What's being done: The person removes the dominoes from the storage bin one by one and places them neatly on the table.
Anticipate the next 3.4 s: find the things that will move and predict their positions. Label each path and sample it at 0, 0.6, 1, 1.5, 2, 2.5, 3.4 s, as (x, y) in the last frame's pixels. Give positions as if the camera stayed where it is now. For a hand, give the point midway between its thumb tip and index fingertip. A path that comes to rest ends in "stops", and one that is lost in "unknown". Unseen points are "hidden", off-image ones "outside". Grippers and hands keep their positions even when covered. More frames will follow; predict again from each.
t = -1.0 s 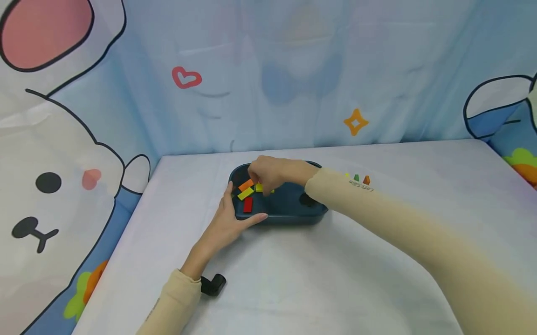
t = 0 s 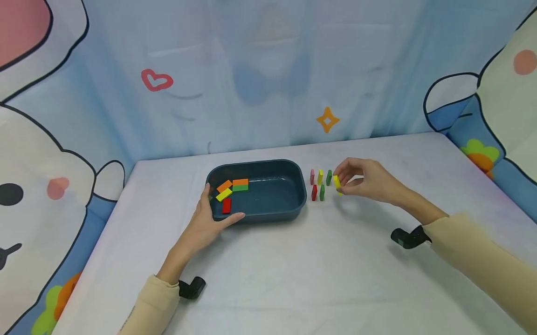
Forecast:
yellow domino: (337, 182) (332, 191) stops
right hand: (349, 183) (344, 191) (344, 192) (344, 192) (344, 192) (344, 191) (327, 169)

